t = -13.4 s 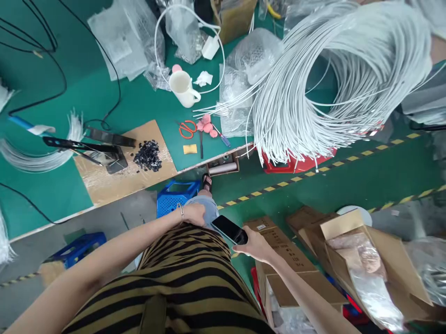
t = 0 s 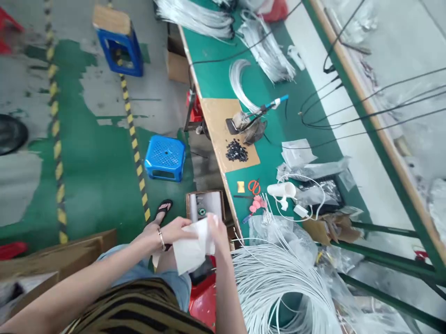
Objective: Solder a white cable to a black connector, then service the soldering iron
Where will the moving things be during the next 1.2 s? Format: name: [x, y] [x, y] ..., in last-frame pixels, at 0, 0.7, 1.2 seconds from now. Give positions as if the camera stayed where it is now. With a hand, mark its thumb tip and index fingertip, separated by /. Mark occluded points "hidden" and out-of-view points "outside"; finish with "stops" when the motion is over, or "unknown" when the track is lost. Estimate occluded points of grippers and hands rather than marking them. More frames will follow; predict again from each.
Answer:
white tissue sheet: [189, 250] [94, 164] outside
white tissue sheet: [206, 235] [115, 142] [59, 100]
left hand: [202, 227]/[191, 235] [49, 135]/[71, 150] outside
right hand: [209, 214]/[206, 219] [101, 147]/[117, 147] [45, 88]/[74, 111]

